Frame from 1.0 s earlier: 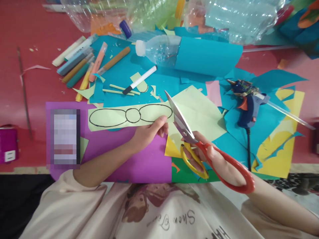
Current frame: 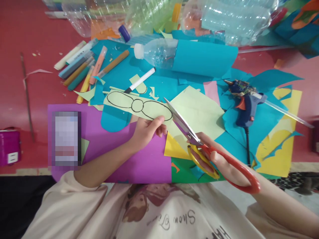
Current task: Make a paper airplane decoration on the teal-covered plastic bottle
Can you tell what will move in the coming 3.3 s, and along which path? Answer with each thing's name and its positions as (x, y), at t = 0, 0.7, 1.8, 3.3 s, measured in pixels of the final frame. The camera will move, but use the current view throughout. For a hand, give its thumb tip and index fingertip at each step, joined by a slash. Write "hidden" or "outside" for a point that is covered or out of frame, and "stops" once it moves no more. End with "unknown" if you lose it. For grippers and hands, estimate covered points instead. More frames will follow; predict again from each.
scissors with red and yellow handles: (201, 146) (202, 146) (208, 149) (203, 149)
pale green paper strip with propeller drawing: (137, 106) (141, 105) (143, 104) (145, 106)
left hand: (166, 118)/(162, 131) (166, 118)/(162, 131) (160, 112)/(161, 126) (161, 117)/(159, 129)
right hand: (209, 152)/(191, 152) (209, 157)/(192, 150) (214, 161)/(197, 153) (215, 162)/(190, 150)

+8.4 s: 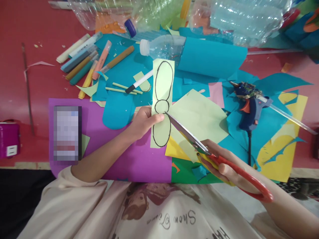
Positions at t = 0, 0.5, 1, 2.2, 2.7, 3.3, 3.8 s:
pale green paper strip with propeller drawing: (161, 107) (162, 107) (164, 110) (165, 115) stops
left hand: (165, 117)/(158, 123) (163, 108)/(149, 121) (164, 112)/(153, 130) (176, 120)/(164, 137) (172, 121)/(163, 133) (179, 123)/(167, 139) (177, 123)/(168, 135)

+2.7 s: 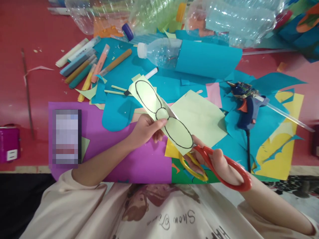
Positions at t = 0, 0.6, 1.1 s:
left hand: (171, 122)/(162, 134) (177, 124)/(166, 140) (175, 124)/(167, 136)
right hand: (216, 150)/(189, 159) (216, 151)/(199, 165) (219, 152)/(201, 161)

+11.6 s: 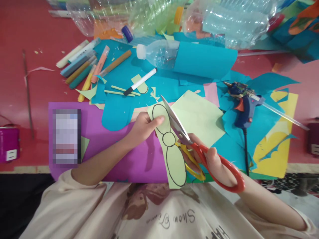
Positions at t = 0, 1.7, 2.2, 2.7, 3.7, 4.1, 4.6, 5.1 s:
scissors with red and yellow handles: (193, 146) (199, 148) (196, 145) (188, 146) (187, 145) (186, 142) (188, 141) (192, 142)
pale green paper strip with propeller drawing: (169, 139) (160, 143) (152, 127) (139, 119) (137, 121) (140, 125) (140, 123) (136, 118)
left hand: (164, 118)/(149, 126) (165, 116)/(152, 126) (159, 103)/(160, 118) (160, 112)/(156, 126) (158, 113)/(157, 131) (160, 115)/(160, 132) (162, 115)/(158, 132) (155, 114)/(155, 132)
right hand: (211, 148)/(177, 147) (211, 155)/(186, 152) (214, 144)/(186, 148) (203, 148)/(174, 145) (216, 156)/(172, 147) (214, 151)/(176, 149) (212, 150)/(176, 147) (215, 149)/(176, 140)

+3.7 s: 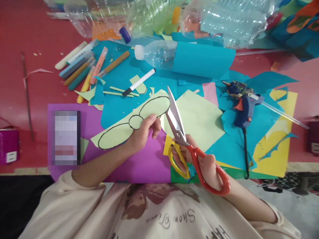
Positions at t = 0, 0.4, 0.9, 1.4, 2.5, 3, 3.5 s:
scissors with red and yellow handles: (186, 145) (185, 142) (187, 142) (191, 142) (196, 145) (197, 148) (198, 149)
pale green paper strip with propeller drawing: (136, 122) (139, 126) (139, 123) (135, 119) (131, 107) (131, 100) (131, 96)
left hand: (157, 113)/(155, 132) (158, 116)/(159, 133) (160, 115)/(157, 133) (154, 114)/(154, 132) (153, 110)/(153, 125) (152, 107)/(152, 122) (152, 105)/(151, 121)
right hand: (214, 156)/(171, 148) (212, 151)/(175, 150) (210, 150)/(175, 147) (214, 150)/(175, 140) (215, 153)/(181, 148) (216, 156)/(182, 147) (213, 159)/(186, 152)

